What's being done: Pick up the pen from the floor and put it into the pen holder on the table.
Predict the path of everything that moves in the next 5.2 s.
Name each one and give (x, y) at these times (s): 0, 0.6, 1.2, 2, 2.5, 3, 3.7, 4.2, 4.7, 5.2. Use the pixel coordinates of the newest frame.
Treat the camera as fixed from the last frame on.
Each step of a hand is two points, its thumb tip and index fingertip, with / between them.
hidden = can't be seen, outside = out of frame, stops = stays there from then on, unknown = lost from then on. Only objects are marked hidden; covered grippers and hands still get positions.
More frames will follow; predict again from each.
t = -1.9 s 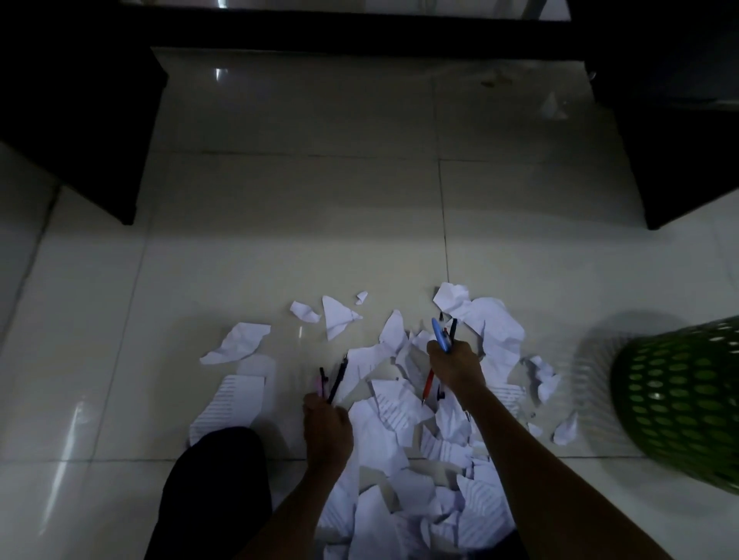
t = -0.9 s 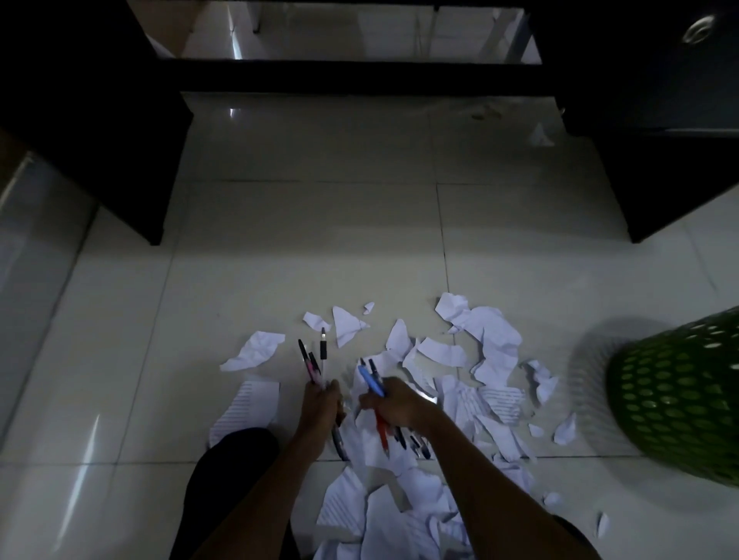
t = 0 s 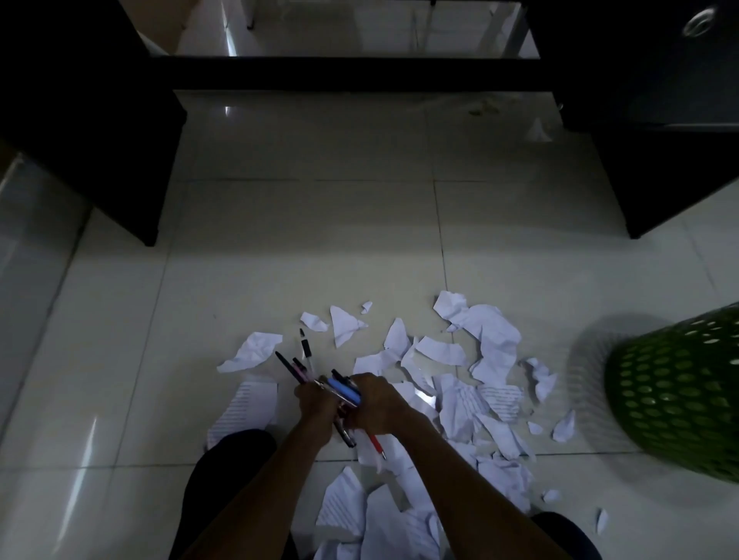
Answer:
bunch of black and pink pens: (318, 387) (320, 395) (309, 383) (277, 438) (283, 450) (219, 449) hidden hidden hidden hidden
bunch of blue and red pens: (356, 402) (414, 383) (391, 418) (394, 462) (422, 467) (388, 483) hidden hidden hidden hidden
left hand: (326, 384)/(324, 388) (343, 379)/(333, 400) (323, 357)/(337, 375) (300, 399)/(299, 437) (310, 426)/(294, 456) (249, 434)/(254, 460) unknown
right hand: (338, 421)/(347, 392) (388, 373)/(401, 379) (356, 408)/(367, 415) (359, 414)/(375, 443) (388, 423)/(406, 452) (350, 434)/(368, 470) unknown

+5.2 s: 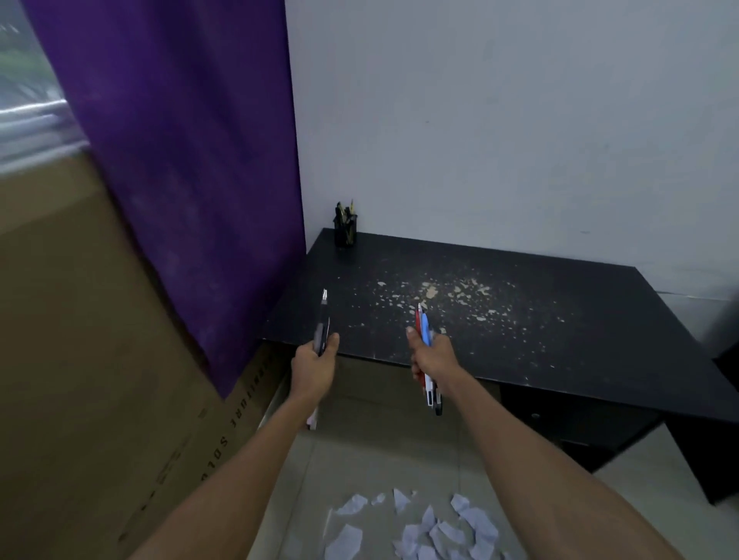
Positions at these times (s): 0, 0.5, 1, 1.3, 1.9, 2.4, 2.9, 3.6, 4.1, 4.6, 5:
bunch of black and pink pens: (319, 352) (287, 264) (302, 231) (314, 205) (324, 180) (330, 181) (336, 192) (337, 189) (333, 187) (337, 196) (336, 195)
bunch of blue and red pens: (427, 356) (377, 282) (378, 253) (375, 226) (368, 195) (360, 192) (358, 200) (351, 202) (349, 202) (346, 206) (345, 208)
left hand: (336, 335)/(331, 357) (305, 260)/(303, 275) (316, 230)/(311, 243) (323, 207)/(325, 217) (328, 185)/(331, 185) (335, 187)/(338, 188) (342, 196)/(341, 202) (343, 198)/(340, 196) (342, 196)/(338, 199) (344, 209)/(337, 207) (347, 217)/(338, 200)
right hand: (409, 328)/(415, 345) (367, 261)/(369, 275) (369, 236)/(371, 247) (368, 214)/(370, 223) (366, 184)/(362, 193) (358, 182)/(354, 191) (353, 190)/(351, 200) (344, 194)/(345, 191) (345, 194)/(345, 192) (336, 197)/(339, 199) (338, 203)/(350, 195)

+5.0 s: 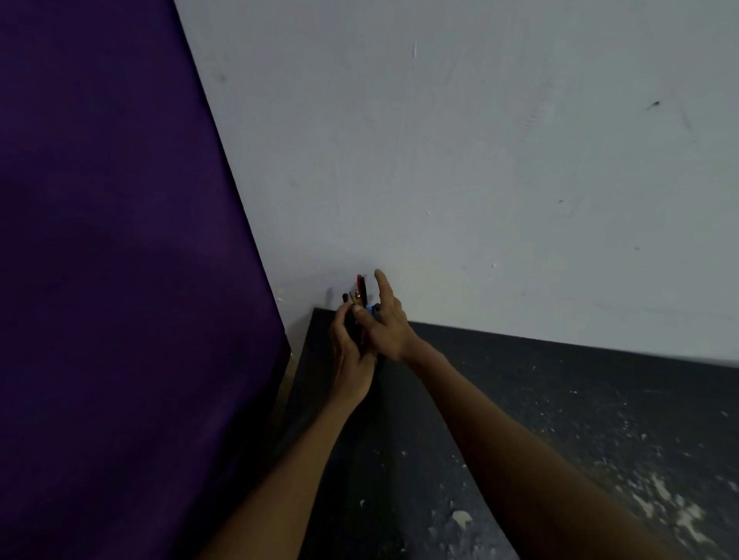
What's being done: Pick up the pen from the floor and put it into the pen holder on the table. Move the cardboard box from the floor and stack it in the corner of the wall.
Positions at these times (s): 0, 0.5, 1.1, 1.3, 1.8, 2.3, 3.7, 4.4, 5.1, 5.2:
bunch of black and pink pens: (350, 312) (348, 312) (348, 323) (339, 319) (357, 305) hidden (352, 351) (352, 351) hidden hidden
bunch of blue and red pens: (367, 308) (366, 311) (366, 323) (369, 328) (369, 328) (369, 328) (369, 328) (369, 328) hidden hidden
left hand: (376, 340)/(352, 297) (383, 341)/(351, 291) (342, 353)/(347, 341) (336, 308)/(343, 314) (373, 304)/(370, 298) (361, 307)/(365, 318) outside/(264, 538) outside unknown
right hand: (352, 307)/(377, 270) (355, 311)/(373, 273) (363, 296)/(393, 271) (370, 289)/(394, 276) (383, 286)/(397, 283) (371, 293)/(395, 285) (379, 532)/(418, 486) outside unknown

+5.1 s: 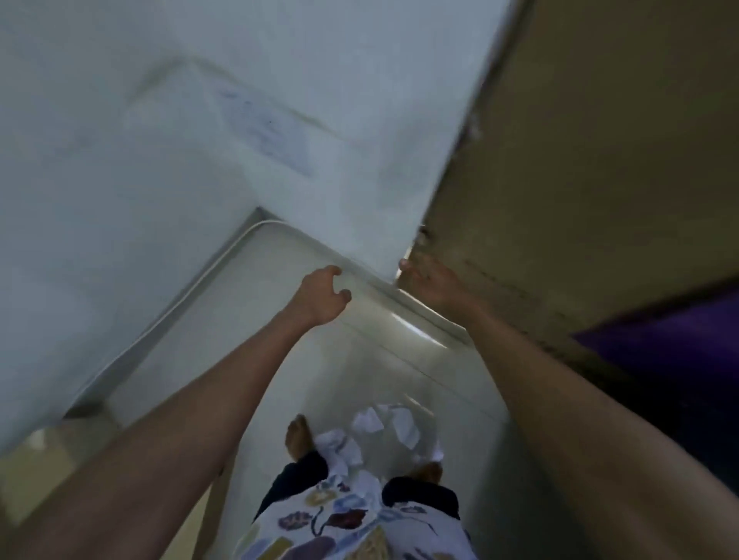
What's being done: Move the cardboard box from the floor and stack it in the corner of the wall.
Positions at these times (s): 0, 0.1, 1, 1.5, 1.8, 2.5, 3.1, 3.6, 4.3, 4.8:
cardboard box with half-white torn top: hidden (162, 498) (162, 498) (162, 498) (162, 498) (162, 498) (162, 498) (162, 498) (179, 495) (193, 489)
left hand: (348, 291)/(336, 269) (303, 297)/(289, 275) (150, 352)/(135, 352) (94, 434)/(78, 441) (36, 506)/(23, 512) outside outside (168, 542)/(195, 536) (171, 539)/(197, 547) (173, 537)/(198, 535)
right hand: (396, 264)/(409, 265) (363, 270)/(380, 265) (196, 288)/(217, 276) (134, 341)/(159, 323) (66, 406)/(99, 378) outside/(19, 427) (21, 480)/(45, 456) (108, 478)/(118, 466) (125, 484)/(142, 477) (133, 473)/(160, 457)

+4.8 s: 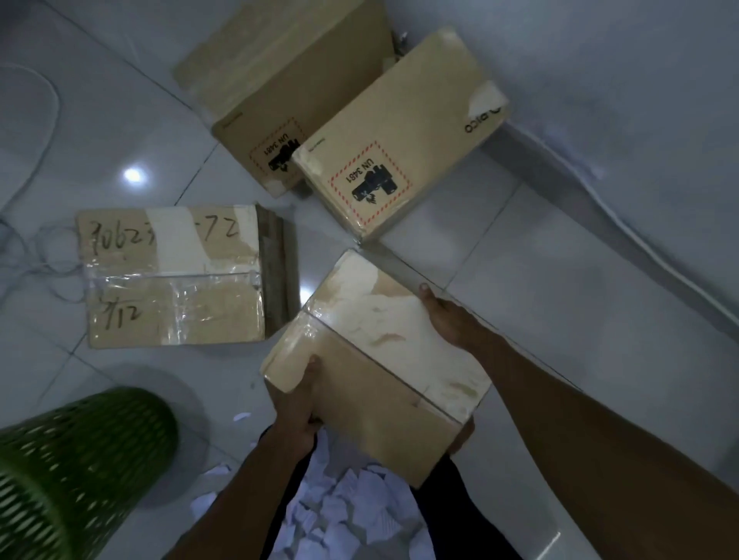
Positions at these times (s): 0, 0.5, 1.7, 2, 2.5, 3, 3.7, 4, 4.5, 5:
cardboard box with half-white torn top: (376, 365) (438, 463) hidden hidden hidden hidden outside outside outside (703, 450)
left hand: (315, 356)/(308, 361) (350, 398)/(310, 356) unknown
right hand: (421, 283)/(426, 296) (615, 392)/(576, 396) unknown

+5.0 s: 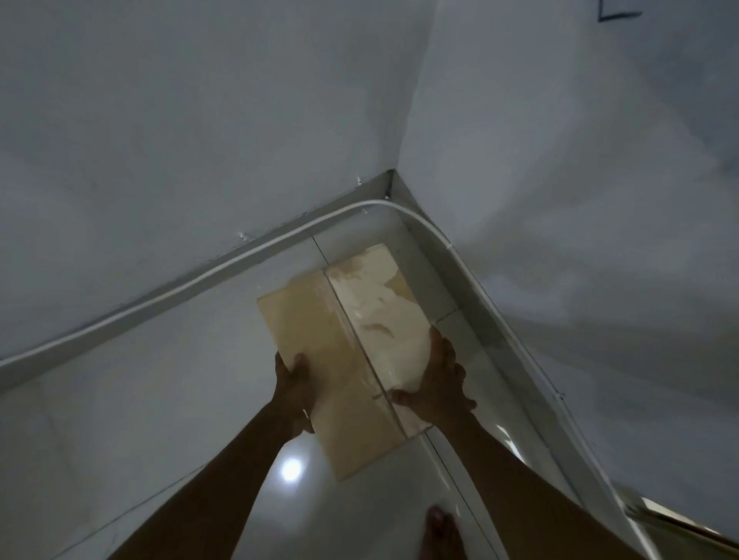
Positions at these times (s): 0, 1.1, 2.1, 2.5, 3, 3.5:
cardboard box with half-white torn top: (353, 356) (372, 292) (376, 268) stops
left hand: (300, 351)/(290, 346) (329, 287)/(309, 289) outside/(63, 519) unknown
right hand: (388, 398)/(436, 329) (405, 322)/(450, 263) outside/(417, 416) unknown

